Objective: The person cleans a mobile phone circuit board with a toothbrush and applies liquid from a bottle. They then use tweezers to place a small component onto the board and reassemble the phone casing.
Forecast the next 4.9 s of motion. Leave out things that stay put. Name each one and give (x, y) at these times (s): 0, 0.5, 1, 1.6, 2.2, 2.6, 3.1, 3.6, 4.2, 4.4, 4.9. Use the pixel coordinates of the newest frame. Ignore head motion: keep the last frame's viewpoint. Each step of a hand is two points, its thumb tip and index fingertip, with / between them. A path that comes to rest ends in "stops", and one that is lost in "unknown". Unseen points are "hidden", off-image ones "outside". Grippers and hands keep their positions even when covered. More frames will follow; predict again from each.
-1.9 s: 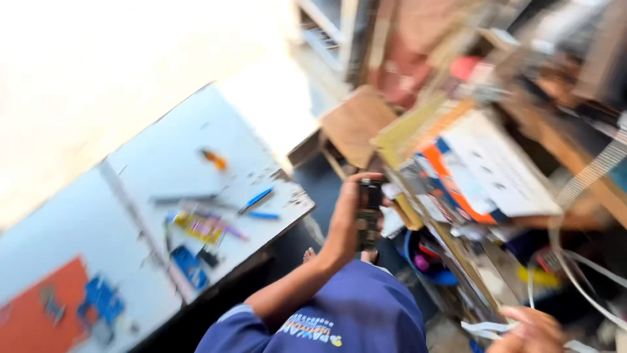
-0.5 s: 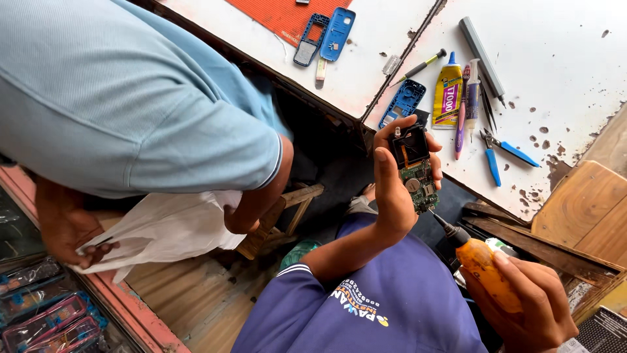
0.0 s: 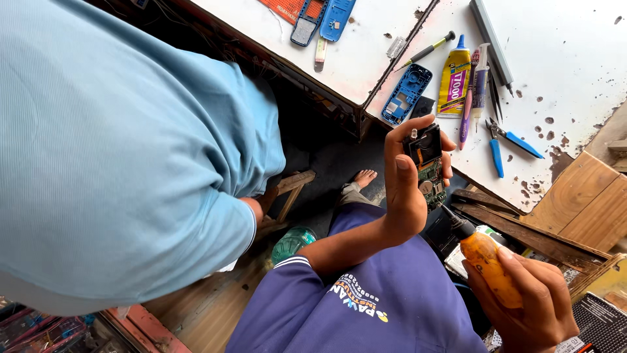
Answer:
phone circuit board with screen: (428, 167) (431, 159) (432, 160) (377, 151) (378, 130) (392, 117) (406, 122) (408, 128) (407, 132) (403, 136) (397, 140)
orange squeeze bottle with black nozzle: (487, 263) (492, 255) (531, 257) (543, 86) stops
pink and purple toothbrush: (468, 102) (468, 102) (468, 102) (468, 102) (478, 97) (433, 176) (434, 170) (433, 175) (431, 199) (430, 200) (425, 208)
left hand: (399, 160)/(427, 126) (408, 152)/(431, 119) (402, 137)/(432, 113) (342, 124)/(376, 104) (339, 113)/(372, 83) (360, 104)/(388, 71) (373, 103)/(398, 75) (379, 114)/(403, 90) (376, 111)/(405, 82) (376, 112)/(404, 82) (369, 116)/(399, 86)
right hand: (469, 264)/(506, 251) (475, 261)/(512, 245) (508, 255)/(547, 256) (529, 96)/(563, 80) (472, 138)/(481, 127) (448, 220)/(453, 195) (439, 215)/(443, 190) (433, 221)/(440, 197) (436, 224)/(440, 201) (434, 224)/(438, 202) (438, 236)/(441, 215)

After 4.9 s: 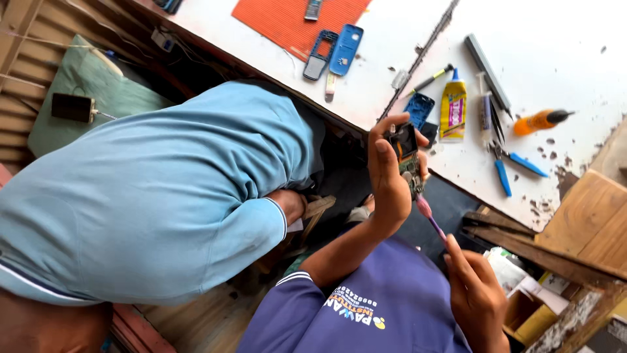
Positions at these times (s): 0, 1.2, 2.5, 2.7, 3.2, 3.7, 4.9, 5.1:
phone circuit board with screen: (409, 161) (431, 164) (451, 184) (453, 190) (512, 222) (547, 257) (544, 268) (485, 221)
orange squeeze bottle with black nozzle: (539, 122) (539, 122) (515, 232) (514, 233) (559, 272) (592, 307) outside outside
pink and purple toothbrush: (435, 225) (501, 145) (492, 137) stops
left hand: (383, 138)/(411, 112) (400, 138)/(441, 124) (421, 195)/(475, 168) (423, 201)/(480, 172) (482, 231)/(539, 206) (514, 264)/(573, 240) (506, 274)/(572, 248) (455, 210)/(504, 182)
right hand: (448, 254)/(450, 234) (498, 176)/(502, 162) (534, 246)/(553, 238) (538, 260)/(548, 245) (575, 286)/(584, 280) (596, 314)/(605, 306) (596, 297)/outside (598, 213)/outside

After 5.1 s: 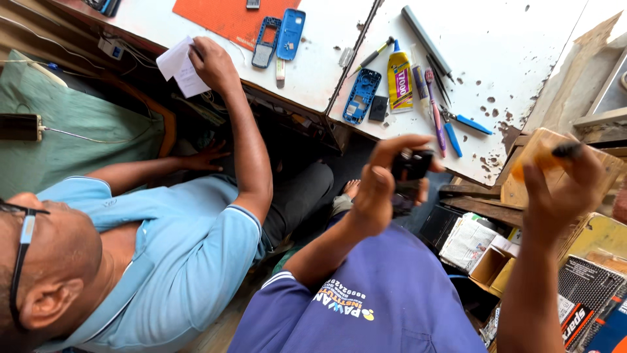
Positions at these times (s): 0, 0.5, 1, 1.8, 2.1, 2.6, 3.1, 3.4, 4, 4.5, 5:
phone circuit board with screen: (409, 178) (342, 152) (348, 154) (368, 150) (368, 151) (369, 151) (365, 150) (371, 153) (372, 150) (372, 147) (353, 147)
orange squeeze bottle with black nozzle: (544, 162) (482, 83) stops
pink and purple toothbrush: (435, 111) (435, 111) (445, 111) (403, 191) (399, 196) (403, 194) (415, 188) (413, 191) (400, 195) (397, 195) (460, 146)
left hand: (378, 171)/(423, 140) (305, 137)/(339, 107) (317, 162)/(356, 114) (342, 148)/(384, 117) (344, 141)/(385, 118) (347, 145)/(384, 119) (347, 168)/(375, 119) (351, 158)/(384, 121) (348, 157)/(382, 122) (350, 152)/(384, 121) (324, 139)/(360, 111)
right hand: (528, 164)/(569, 149) (487, 103)/(509, 98) (451, 130)/(454, 123) (437, 210)/(419, 193) (446, 206)/(424, 195) (446, 201)/(424, 195) (444, 201)/(432, 190) (450, 199)/(431, 189) (438, 205)/(423, 194) (438, 201)/(422, 191) (469, 162)/(467, 153)

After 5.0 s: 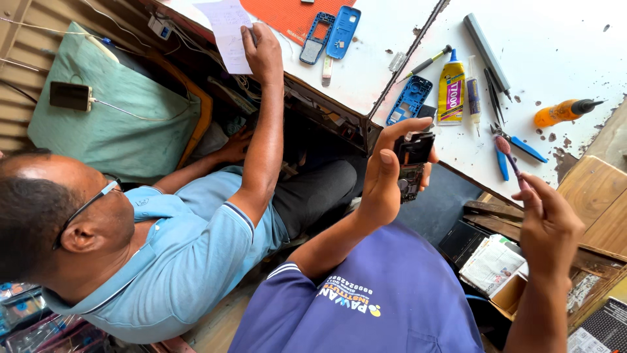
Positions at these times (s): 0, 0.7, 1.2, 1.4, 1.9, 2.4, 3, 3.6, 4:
phone circuit board with screen: (412, 165) (392, 157) (394, 150) (398, 149) (413, 153) (408, 153) (408, 153) (403, 148) (407, 147)
orange squeeze bottle with black nozzle: (562, 113) (560, 112) (500, 197) (471, 225) (457, 224) (453, 218) (470, 215) (551, 111) (549, 113)
pink and purple toothbrush: (517, 173) (513, 137) (513, 137) (513, 137) (513, 137) (513, 137) (513, 137) (513, 137) (521, 130)
left hand: (385, 153)/(423, 127) (357, 128)/(396, 108) (355, 121)/(391, 104) (363, 127)/(390, 110) (384, 136)/(411, 124) (378, 135)/(403, 123) (377, 136)/(401, 124) (367, 126)/(392, 107) (371, 121)/(402, 104)
right hand: (522, 190)/(521, 180) (539, 116)/(572, 105) (489, 204)/(519, 192) (464, 234)/(500, 227) (448, 231)/(481, 225) (447, 227)/(476, 221) (461, 226)/(495, 221) (534, 119)/(575, 107) (521, 145)/(527, 137)

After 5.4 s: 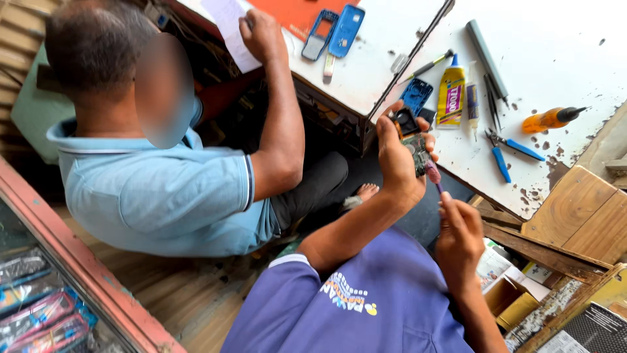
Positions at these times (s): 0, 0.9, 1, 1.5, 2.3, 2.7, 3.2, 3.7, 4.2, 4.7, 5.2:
phone circuit board with screen: (411, 141) (408, 144) (420, 147) (434, 148) (431, 143) (428, 144) (424, 142) (419, 145) (415, 140) (413, 140) (429, 138)
pink and purple toothbrush: (440, 190) (465, 210) (459, 205) (449, 206) (465, 193) (451, 203) (450, 199) (449, 198) (434, 196) (458, 205) (442, 200)
left hand: (381, 117)/(403, 104) (378, 121)/(402, 99) (390, 126)/(418, 101) (416, 123)/(449, 109) (409, 114)/(441, 96) (405, 113)/(435, 96) (391, 112)/(417, 97) (387, 117)/(413, 103) (382, 117)/(406, 104) (381, 113)/(406, 93) (405, 115)/(431, 95)
right hand: (440, 211)/(442, 196) (471, 219)/(475, 205) (472, 222)/(468, 211) (479, 217)/(465, 209) (475, 211)/(464, 201) (473, 210)/(463, 204) (472, 204)/(468, 200) (447, 213)/(450, 203) (445, 210)/(447, 198) (461, 217)/(465, 203) (462, 213)/(456, 201)

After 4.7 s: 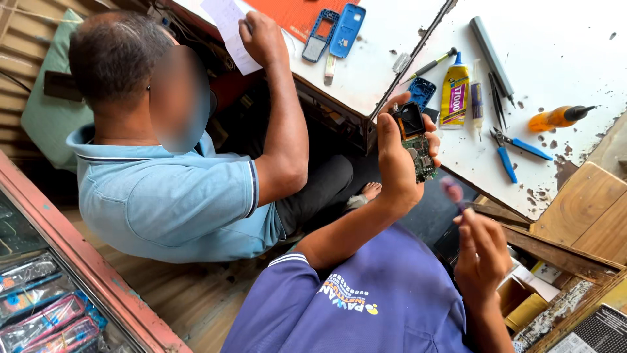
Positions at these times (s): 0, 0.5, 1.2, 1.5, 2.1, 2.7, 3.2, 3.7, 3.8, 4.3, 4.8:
phone circuit board with screen: (414, 142) (431, 140) (451, 107) (461, 88) (416, 97) (432, 142) (431, 142) (436, 132) (439, 128) (435, 130) (441, 128)
pink and purple toothbrush: (462, 208) (445, 203) (467, 179) (467, 160) (509, 113) stops
left hand: (381, 115)/(406, 94) (405, 117)/(432, 95) (434, 107)/(459, 83) (445, 85)/(473, 62) (401, 77)/(418, 62) (434, 151)/(431, 126) (429, 152)/(432, 104) (428, 150)/(426, 94) (429, 142)/(409, 95) (427, 132)/(423, 129) (444, 126)/(442, 111)
right hand: (466, 219)/(469, 205) (467, 214)/(461, 203) (481, 198)/(480, 183) (473, 179)/(470, 163) (506, 145)/(509, 111) (453, 127)/(434, 116) (439, 158)/(432, 116) (443, 153)/(435, 124) (448, 149)/(442, 122) (429, 146)/(435, 113) (454, 125)/(431, 118)

